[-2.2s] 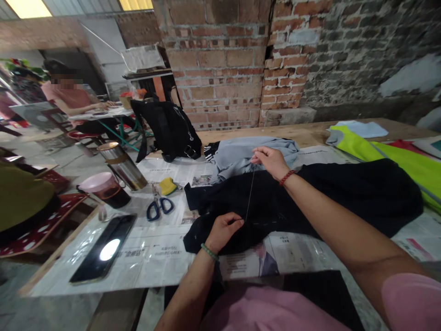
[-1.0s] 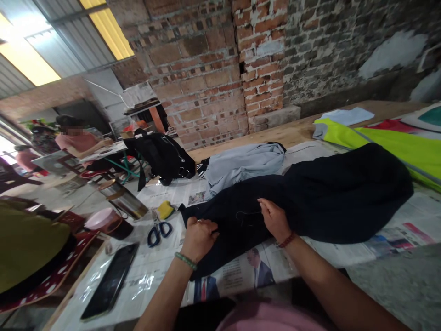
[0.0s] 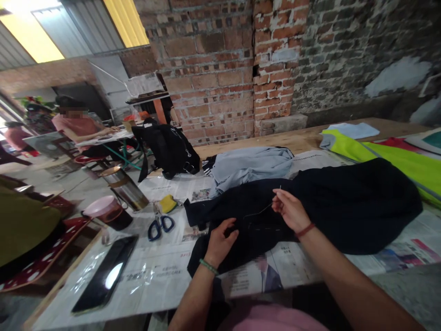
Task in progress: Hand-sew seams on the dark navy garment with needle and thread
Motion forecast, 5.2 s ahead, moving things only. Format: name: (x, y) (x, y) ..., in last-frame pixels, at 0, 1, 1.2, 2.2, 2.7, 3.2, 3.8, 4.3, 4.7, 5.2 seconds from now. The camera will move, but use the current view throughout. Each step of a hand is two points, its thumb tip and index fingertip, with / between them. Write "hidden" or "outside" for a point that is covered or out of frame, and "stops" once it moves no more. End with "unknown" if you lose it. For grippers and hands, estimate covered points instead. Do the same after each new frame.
sewing needle with thread: (279, 188) (247, 239) (246, 238) (243, 233) (247, 232) (243, 229) (244, 225) (245, 200) (244, 172) (255, 157)
left hand: (236, 232)/(236, 220) (238, 230)/(238, 231) (238, 232)/(239, 231) (239, 233)/(241, 231) (241, 236)/(244, 233) (242, 236)/(246, 235) (240, 235)/(241, 224) (238, 234)/(238, 230) (236, 230)/(236, 229) (235, 228)/(234, 228)
right hand: (277, 193)/(273, 192) (254, 243)/(248, 246) (251, 243)/(244, 247) (245, 237)/(243, 246) (255, 229)/(255, 233) (245, 229)/(242, 230) (243, 220)/(244, 223) (245, 195)/(246, 197) (245, 172)/(245, 172) (252, 160)/(253, 160)

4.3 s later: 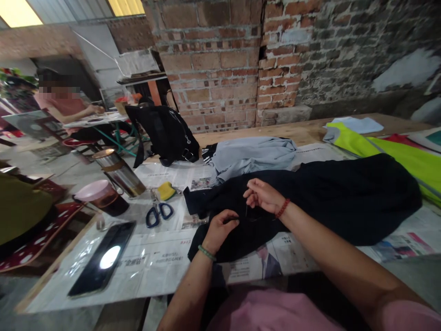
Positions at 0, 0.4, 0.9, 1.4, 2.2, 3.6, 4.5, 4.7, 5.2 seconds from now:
sewing needle with thread: (248, 188) (248, 160) (260, 145) (241, 194) (240, 213) (239, 216) (230, 215) (229, 194) (244, 165)
right hand: (248, 184)/(249, 186) (249, 160)/(249, 160) (257, 148)/(258, 148) (245, 193)/(240, 196) (247, 213)/(239, 218) (241, 220)/(239, 221) (232, 209)/(232, 216) (233, 200)/(230, 199) (246, 165)/(247, 162)

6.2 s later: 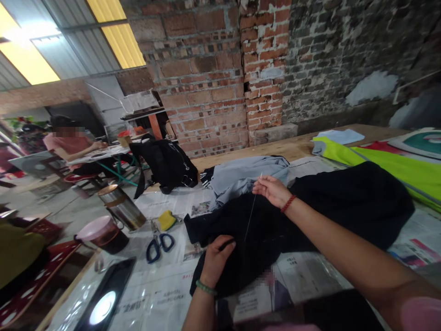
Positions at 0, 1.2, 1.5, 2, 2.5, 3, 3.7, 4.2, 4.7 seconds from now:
sewing needle with thread: (260, 177) (241, 247) (241, 245) (242, 242) (241, 243) (242, 246) (241, 236) (249, 220) (246, 185)
left hand: (235, 244)/(236, 242) (234, 246)/(234, 242) (239, 248)/(240, 246) (239, 247)/(242, 244) (239, 248)/(242, 246) (239, 249)/(242, 247) (242, 248)/(243, 245) stops
right hand: (259, 181)/(260, 179) (242, 250)/(242, 257) (243, 249)/(244, 255) (257, 230)/(250, 230) (242, 243)/(240, 243) (243, 247)/(243, 248) (242, 234)/(241, 236) (247, 216)/(249, 218) (248, 186)/(247, 185)

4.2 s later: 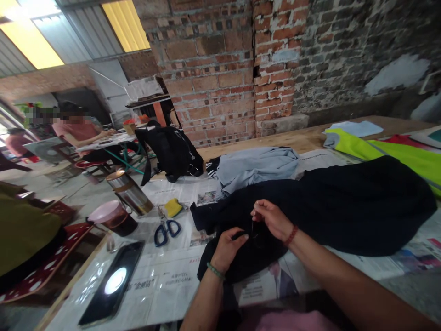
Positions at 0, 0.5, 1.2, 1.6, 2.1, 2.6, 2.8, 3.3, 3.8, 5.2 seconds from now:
sewing needle with thread: (254, 210) (253, 175) (258, 168) (248, 215) (248, 226) (245, 229) (246, 229) (244, 226) (244, 227) (254, 190)
left hand: (250, 236)/(248, 237) (248, 238)/(247, 234) (246, 235)/(245, 232) (244, 234)/(244, 231) (244, 234)/(244, 233) (244, 233)/(244, 235) (243, 232)/(243, 235) (243, 229)/(244, 233) (247, 231)/(246, 236) (251, 236)/(251, 237)
right hand: (253, 206)/(255, 208) (254, 176)/(254, 175) (258, 168)/(259, 168) (252, 216)/(246, 219) (256, 226)/(246, 232) (253, 230)/(244, 235) (251, 232)/(245, 237) (248, 232)/(246, 235) (252, 235)/(246, 228) (254, 198)/(253, 197)

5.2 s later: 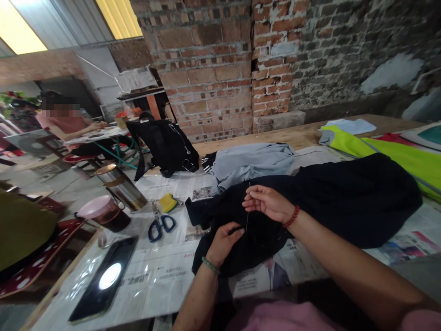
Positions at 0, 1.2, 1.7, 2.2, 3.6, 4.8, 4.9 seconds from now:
sewing needle with thread: (249, 186) (252, 188) (285, 235) (239, 233) (243, 227) (252, 213) (252, 213)
left hand: (246, 231)/(246, 232) (236, 228)/(236, 223) (235, 227)/(234, 225) (235, 228)/(233, 225) (240, 235)/(246, 234) (244, 225)/(253, 217) (245, 225)/(254, 218)
right hand: (250, 194)/(249, 192) (256, 190)/(251, 189) (297, 254)/(291, 264) (240, 235)/(240, 241) (251, 231)/(248, 233) (272, 219)/(263, 219) (273, 220)/(264, 220)

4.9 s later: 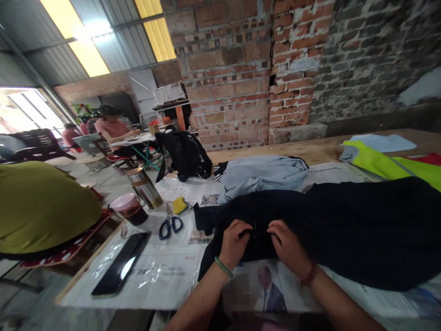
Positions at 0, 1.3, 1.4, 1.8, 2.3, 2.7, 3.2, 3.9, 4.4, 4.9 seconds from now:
dark navy garment: (309, 224) (303, 216) stops
sewing needle with thread: (255, 226) (258, 212) (260, 208) (256, 194) (260, 175) (249, 217) (249, 227) (254, 211) (258, 215) (249, 227)
left hand: (246, 237)/(255, 232) (250, 232)/(249, 227) (249, 231)/(248, 227) (243, 227)/(237, 225) (243, 226)/(237, 223) (246, 229)/(242, 227) (247, 231)/(245, 227) stops
right hand: (275, 236)/(266, 236) (258, 209)/(260, 215) (259, 205)/(261, 210) (257, 197)/(255, 194) (261, 177)/(259, 177) (255, 217)/(249, 220) (258, 228)/(248, 232) (258, 223)/(252, 213) (263, 227)/(258, 216) (251, 233)/(248, 231)

